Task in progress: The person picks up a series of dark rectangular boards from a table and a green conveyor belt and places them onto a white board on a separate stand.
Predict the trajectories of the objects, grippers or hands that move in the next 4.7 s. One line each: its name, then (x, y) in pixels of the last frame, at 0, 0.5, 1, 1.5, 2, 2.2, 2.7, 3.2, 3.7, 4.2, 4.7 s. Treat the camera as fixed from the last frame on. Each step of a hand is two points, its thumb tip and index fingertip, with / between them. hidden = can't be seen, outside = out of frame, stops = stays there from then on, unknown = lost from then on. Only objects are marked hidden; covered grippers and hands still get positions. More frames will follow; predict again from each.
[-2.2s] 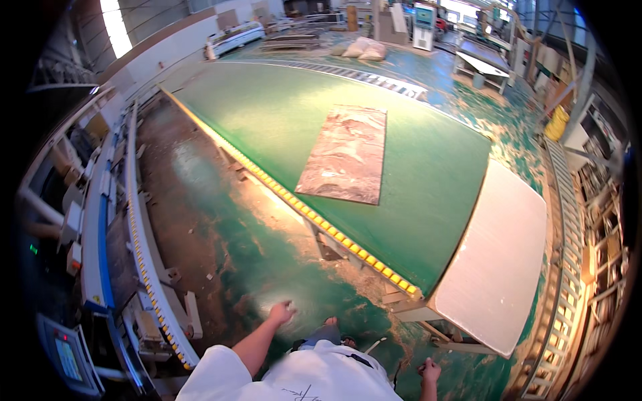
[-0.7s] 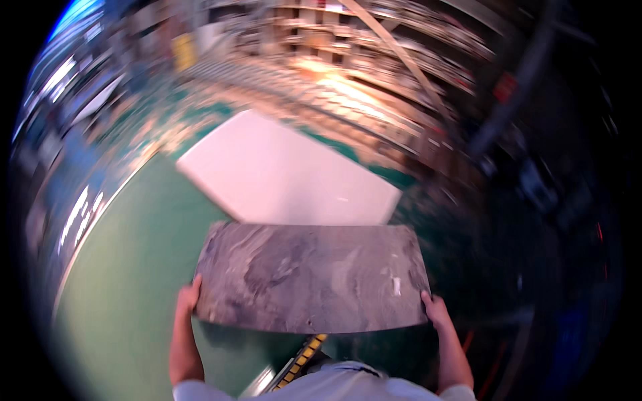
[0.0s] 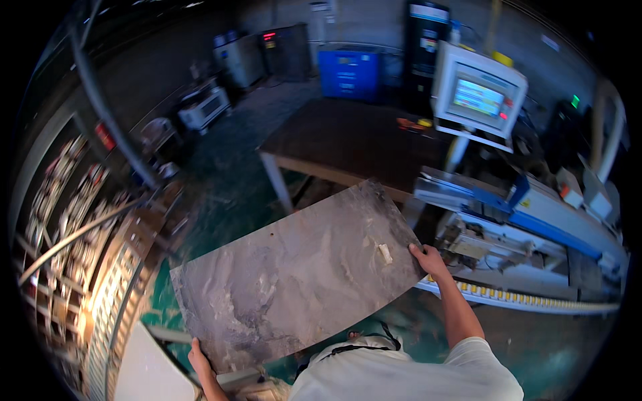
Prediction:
long dark marbled board with tan label: (299, 281) (389, 220) (417, 198) (429, 194) (460, 202) (472, 205) (479, 210) (478, 214) (525, 278) stops
left hand: (192, 338)/(202, 340) (273, 231)/(277, 241) (319, 197)/(310, 209) (323, 194)/(320, 205) (344, 201)/(336, 213) (356, 205)/(347, 217) (379, 225)/(373, 237) (314, 240)/(311, 244) (340, 242)/(338, 239) (301, 264)/(296, 264) (333, 320)/(330, 314)
right hand: (412, 249)/(420, 253) (464, 252)/(464, 259) (475, 263)/(474, 274) (478, 261)/(479, 272) (493, 266)/(493, 275) (500, 269)/(500, 277) (468, 260)/(468, 273) (455, 258)/(452, 270) (403, 301)/(397, 301) (269, 364)/(266, 367) (232, 349)/(231, 351)

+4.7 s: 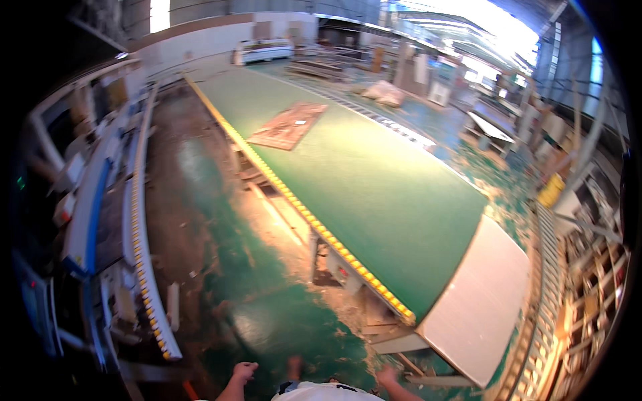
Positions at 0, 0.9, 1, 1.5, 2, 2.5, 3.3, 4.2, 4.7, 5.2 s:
long dark marbled board with white label: (290, 124) (290, 124) (290, 124) (290, 124) (290, 124) (290, 124) (458, 213) outside outside outside
left hand: (255, 361)/(257, 367) (291, 343)/(289, 345) (287, 347)/(285, 350) (287, 362)/(284, 361) (302, 362)/(300, 363) (337, 329)/(333, 327) (412, 300)/(407, 292) (443, 299)/(440, 311) outside outside
right hand: (377, 370)/(381, 367) outside outside (382, 398)/(380, 396) outside (410, 400)/(410, 398) (435, 315)/(431, 315) outside (134, 369)/(141, 358) (127, 314)/(135, 310)

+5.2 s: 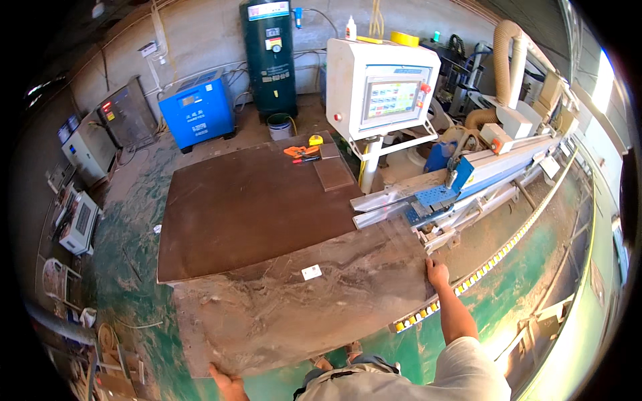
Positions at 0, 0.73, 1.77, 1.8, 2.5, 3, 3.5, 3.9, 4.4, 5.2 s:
long dark marbled board with white label: (306, 299) (354, 264) (397, 251) (400, 249) (425, 237) (442, 226) (490, 213) stops
left hand: (209, 366)/(217, 361) (249, 328)/(258, 328) (341, 317)/(346, 321) (340, 318)/(346, 322) (248, 335)/(249, 337) (287, 333)/(283, 335) (316, 300)/(312, 304) (307, 316)/(301, 317) (325, 351)/(319, 348) outside
right hand: (427, 257)/(429, 263) (447, 250)/(453, 253) (455, 247)/(458, 253) (451, 251)/(453, 256) (395, 283)/(400, 284) (428, 269)/(426, 275) (414, 376)/(412, 377) outside outside outside

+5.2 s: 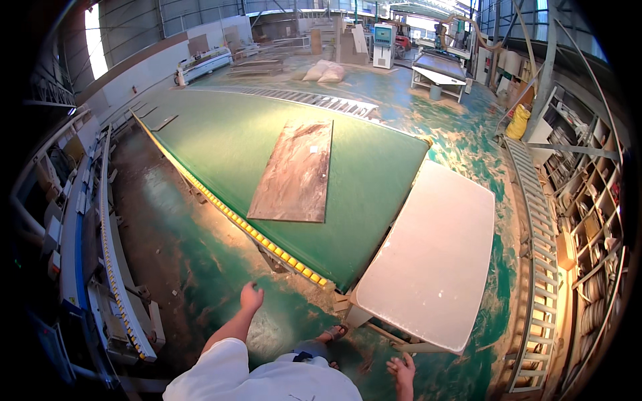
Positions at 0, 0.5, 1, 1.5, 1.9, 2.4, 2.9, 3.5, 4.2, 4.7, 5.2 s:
long dark marbled board with white label: (296, 168) (330, 176) (379, 186) (420, 292) outside outside (114, 399) (95, 361) (87, 339) (90, 348) (81, 341)
left hand: (263, 289)/(257, 283) (294, 231)/(284, 225) (365, 270)/(357, 266) (372, 220)/(376, 229) (401, 334)/(398, 337) outside outside outside outside/(174, 398) outside outside
right hand: (401, 359)/(399, 361) (376, 306)/(374, 306) (390, 273)/(387, 277) outside outside (125, 361)/(131, 351) (118, 319)/(117, 308) (114, 311)/(120, 305) (108, 289)/(116, 286) (128, 343)/(135, 337) (129, 346)/(138, 342)

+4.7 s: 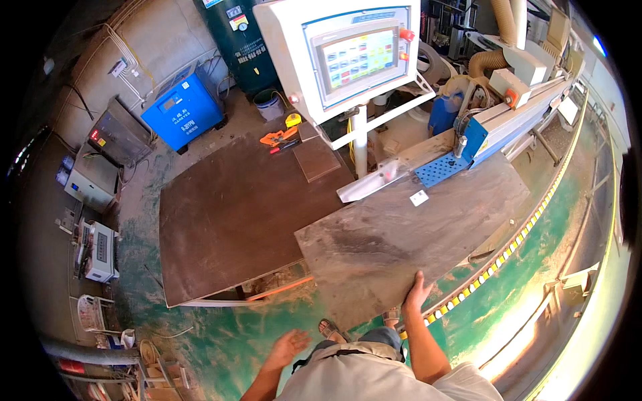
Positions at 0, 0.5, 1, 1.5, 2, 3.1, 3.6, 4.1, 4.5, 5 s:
long dark marbled board with white label: (413, 233) (425, 213) (474, 218) (474, 218) (474, 218) hidden hidden hidden hidden hidden
left hand: (293, 330)/(300, 331) (257, 330)/(257, 331) (308, 271)/(308, 275) (312, 316)/(304, 318) (308, 356)/(310, 346) outside outside stops
right hand: (422, 272)/(429, 271) (417, 280)/(422, 280) (447, 299)/(449, 295) outside outside outside outside stops

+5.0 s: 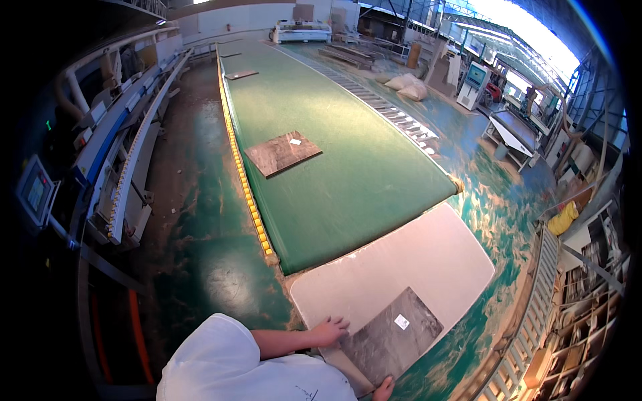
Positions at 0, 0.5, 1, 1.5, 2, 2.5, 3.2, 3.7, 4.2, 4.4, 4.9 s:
small dark marbled board: (283, 152) (283, 152) (283, 152) (369, 252) (527, 344) (463, 356) (436, 339) (413, 337) (402, 342) (401, 341) (399, 337)
left hand: (336, 346)/(345, 333) (335, 345)/(343, 333) (318, 273)/(320, 275) (300, 258)/(306, 262) (349, 325)/(353, 326) (358, 361)/(357, 362) (371, 341)/(369, 321) (380, 342)/(374, 319) (382, 353)/(380, 330) stops
right hand: (391, 375)/(390, 375) (389, 377)/(389, 377) (390, 377)/(389, 377) (389, 375)/(390, 376) (386, 373)/(386, 375) (397, 376)/(401, 374) (395, 370)/(408, 367) (395, 368)/(399, 368) (397, 375)/(406, 375) stops

